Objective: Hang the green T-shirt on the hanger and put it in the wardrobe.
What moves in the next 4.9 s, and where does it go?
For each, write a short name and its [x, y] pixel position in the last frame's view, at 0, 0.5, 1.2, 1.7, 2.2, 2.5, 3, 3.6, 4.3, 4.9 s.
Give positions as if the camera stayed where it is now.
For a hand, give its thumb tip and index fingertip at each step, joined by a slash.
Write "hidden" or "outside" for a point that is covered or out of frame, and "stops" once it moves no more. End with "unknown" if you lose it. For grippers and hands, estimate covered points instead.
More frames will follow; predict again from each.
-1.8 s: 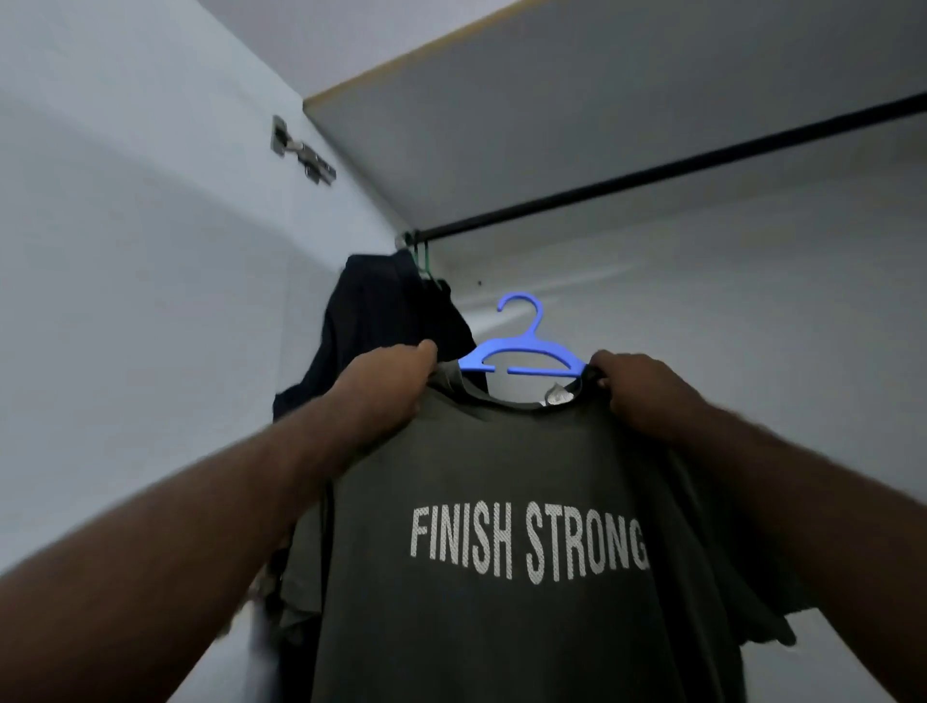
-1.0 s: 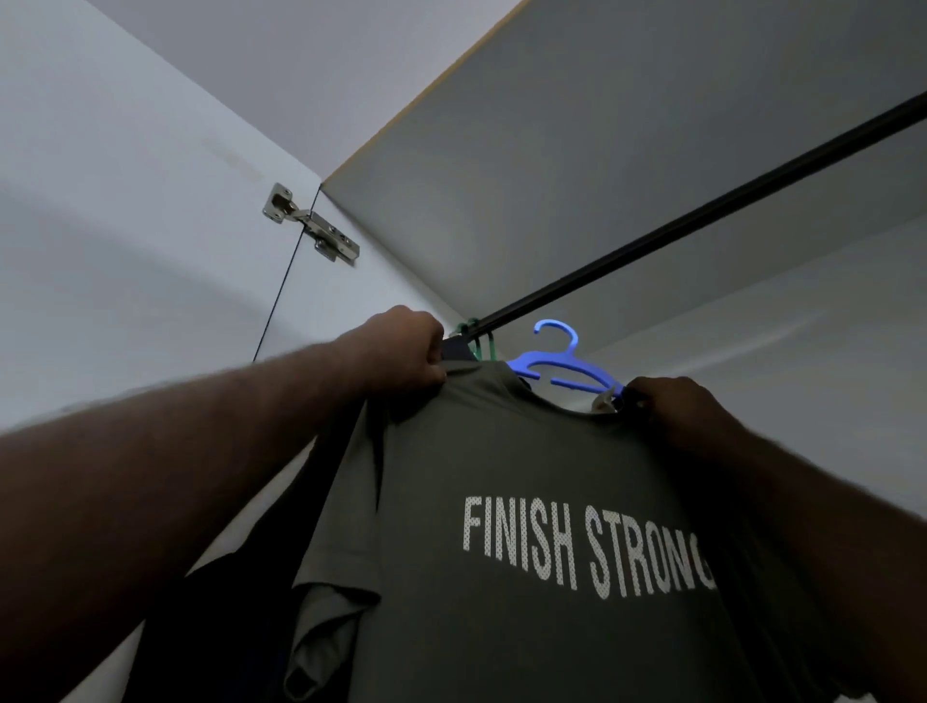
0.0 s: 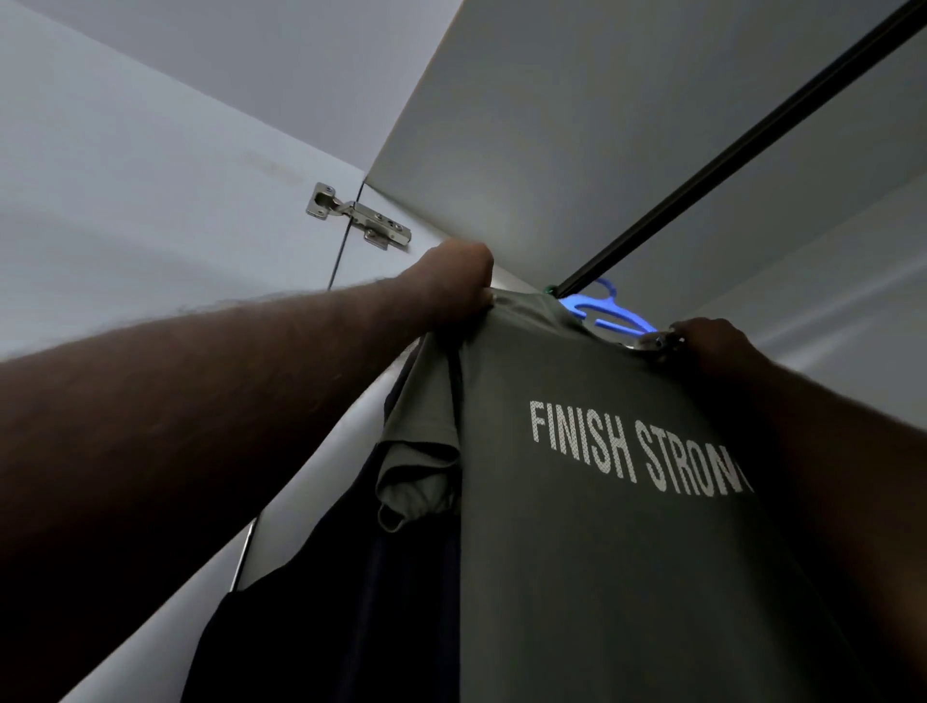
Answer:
green FINISH STRONG T-shirt: [616, 515] [599, 519] [595, 535] [582, 571] [597, 582] [649, 618] [782, 653] [726, 643] outside outside
blue plastic hanger: [605, 306] [592, 304] [568, 285] [595, 303] stops
left hand: [494, 290]/[483, 280] [474, 287]/[466, 282] [407, 308]/[402, 321] [429, 323]/[371, 359] [343, 292]/[314, 315] [499, 333]/[500, 358] [640, 553]/[511, 392] [413, 456]/[436, 483] [435, 561]/[432, 570] [449, 556]/[446, 567]
right hand: [674, 354]/[668, 343] [664, 355]/[652, 349] [540, 299]/[534, 296] [440, 345]/[440, 345] [395, 385]/[399, 393] [452, 263]/[416, 339] [580, 306]/[587, 336] [555, 350]/[579, 389] [589, 447]/[546, 416] [503, 524]/[469, 456]

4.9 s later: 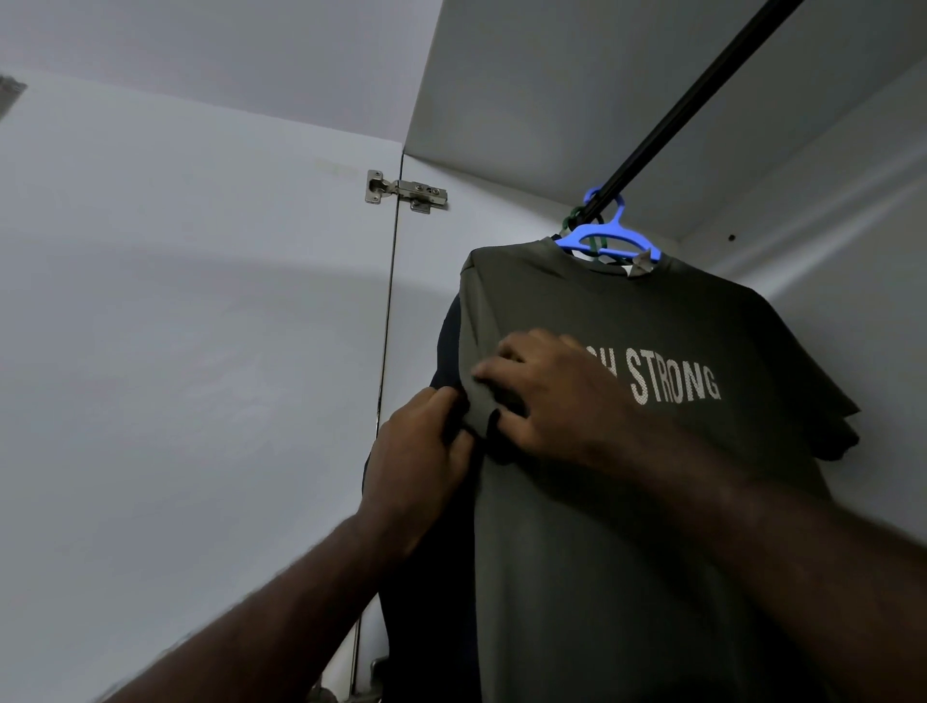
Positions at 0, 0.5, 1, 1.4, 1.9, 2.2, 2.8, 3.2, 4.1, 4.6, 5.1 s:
green FINISH STRONG T-shirt: [623, 500] [613, 472] [631, 487] [629, 492] [639, 462] [662, 478] [633, 410] [624, 399] [597, 399] [648, 439] [654, 454]
blue plastic hanger: [611, 230] [611, 230] [611, 230] [611, 230] [611, 230] [611, 230] [611, 230] [611, 230] [611, 230] [583, 240] [567, 262]
left hand: [469, 427]/[465, 431] [438, 429]/[436, 420] [451, 466]/[448, 453] [503, 455]/[477, 446] [700, 392]/[685, 369] [761, 411]/[757, 386] [766, 376]/[760, 353] [794, 343]/[784, 324] [698, 355]/[700, 344] [665, 333]/[662, 286] [642, 365]/[638, 322]
right hand: [495, 410]/[481, 376] [582, 315]/[565, 304] [585, 375]/[575, 375] [597, 394]/[593, 405] [840, 389]/[837, 388] [845, 391]/[859, 415] outside [895, 284]/[890, 294] [780, 414]/[781, 402] [575, 233]/[596, 239] [554, 268]/[569, 264]

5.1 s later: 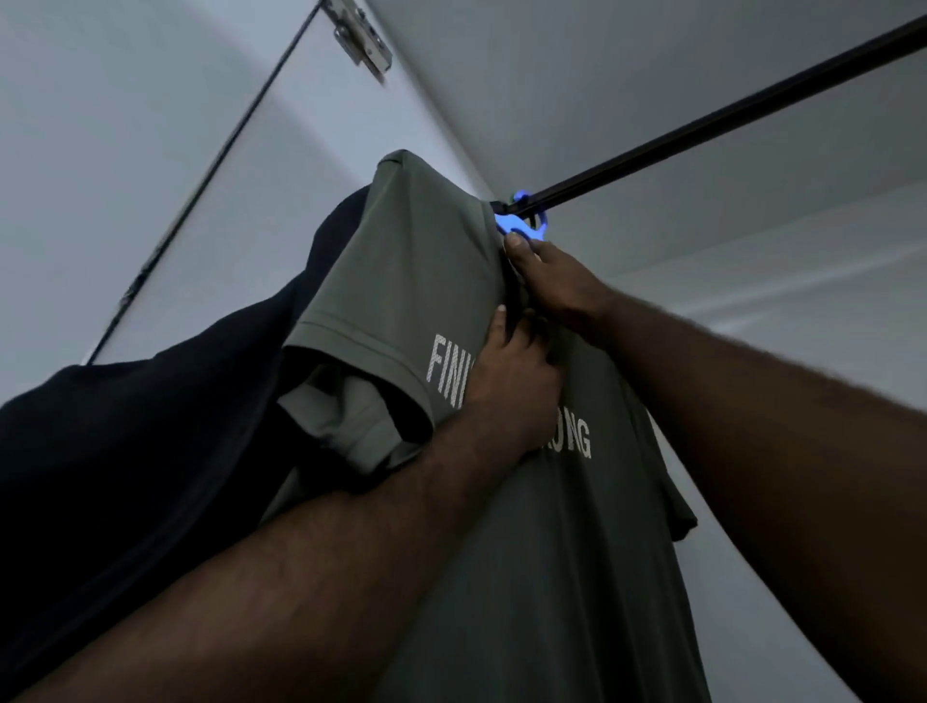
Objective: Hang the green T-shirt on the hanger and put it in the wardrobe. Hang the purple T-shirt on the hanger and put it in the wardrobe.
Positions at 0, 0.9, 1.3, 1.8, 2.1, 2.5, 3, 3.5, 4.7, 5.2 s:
green FINISH STRONG T-shirt: [536, 507] [510, 671] outside [525, 651] [515, 641] [541, 615] [524, 626] [508, 653] hidden hidden
right hand: [502, 227]/[500, 242] outside outside outside outside outside outside outside unknown

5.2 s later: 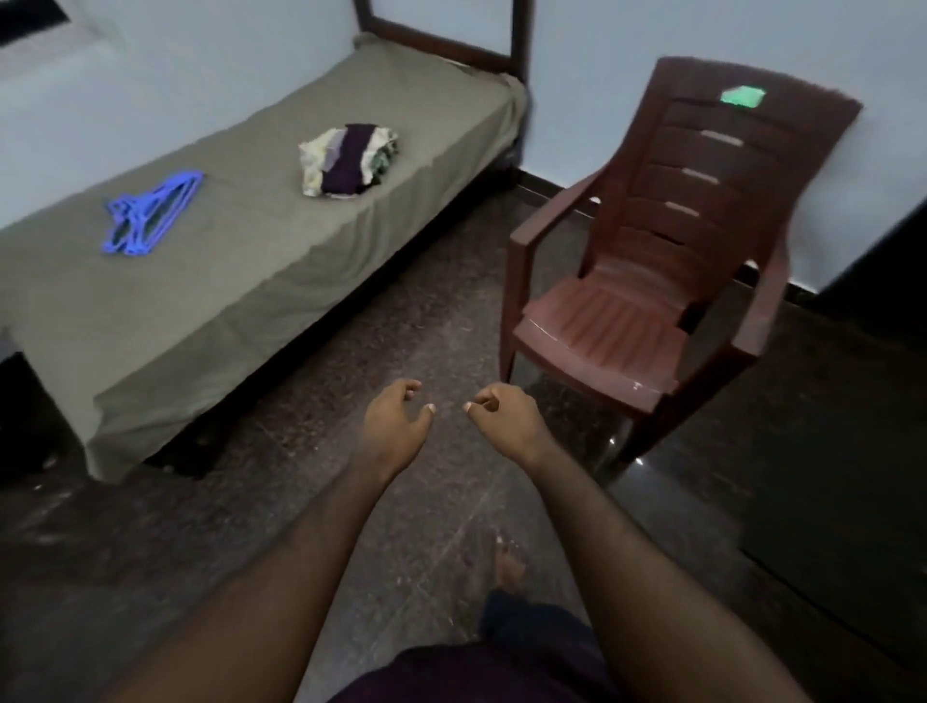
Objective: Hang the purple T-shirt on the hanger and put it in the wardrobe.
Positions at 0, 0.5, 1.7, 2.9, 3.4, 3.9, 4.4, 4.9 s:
purple T-shirt with tree print: [348, 158] [348, 158] [348, 158] [268, 53] [216, 105] [207, 112] [204, 100] [217, 123]
left hand: [431, 403]/[416, 386] [331, 285]/[321, 285] [273, 120]/[270, 127] [235, 28]/[251, 40] [172, 22]/[179, 23] [157, 58]/[163, 53] [142, 3]/[138, 9] [166, 34]/[171, 43]
right hand: [466, 406]/[473, 411] [356, 284]/[362, 289] [335, 142]/[334, 143] [220, 9]/[221, 16] [200, 42]/[186, 49] [173, 44]/[159, 39] [171, 20]/[183, 25] [189, 38]/[176, 40]

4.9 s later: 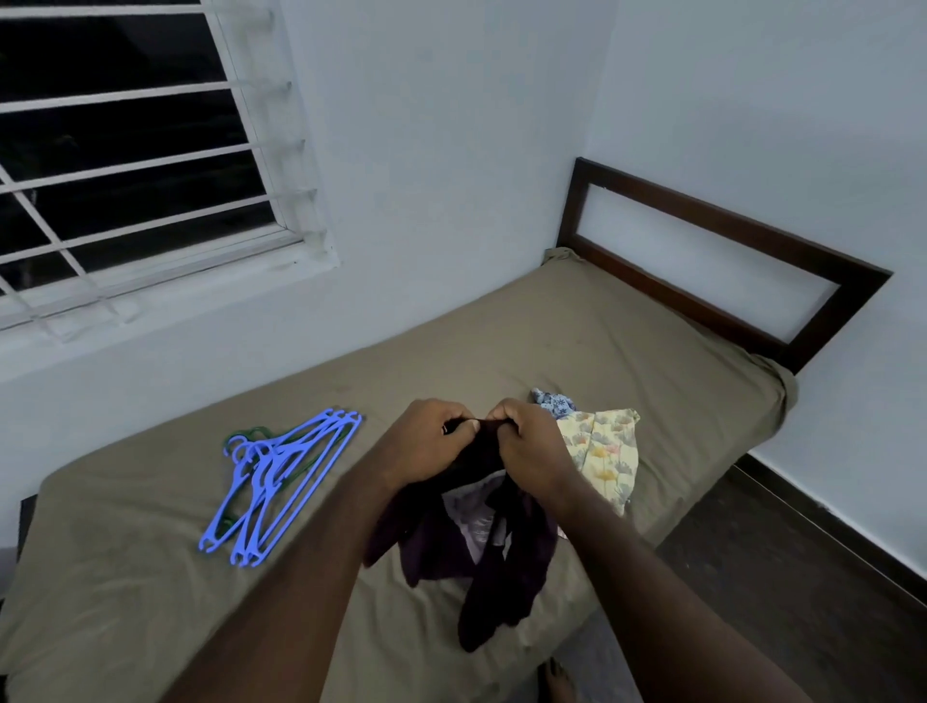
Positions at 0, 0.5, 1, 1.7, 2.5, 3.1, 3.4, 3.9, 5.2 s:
purple T-shirt with tree print: [478, 522] [485, 528] [491, 536] [474, 518] [473, 505] [459, 503] [454, 492] [450, 491] [450, 38]
left hand: [473, 423]/[475, 434] [489, 449]/[488, 446] [442, 429]/[444, 428] [419, 455]/[409, 456] [399, 457]/[379, 450] [348, 410]/[361, 418] [355, 399]/[347, 409] [336, 375]/[337, 400] outside
right hand: [508, 430]/[486, 434] [498, 425]/[497, 451] [466, 424]/[496, 446] [565, 417]/[557, 408] [601, 409]/[578, 406] [566, 427]/[580, 418] [579, 381]/[574, 378] [573, 362]/[569, 397] outside

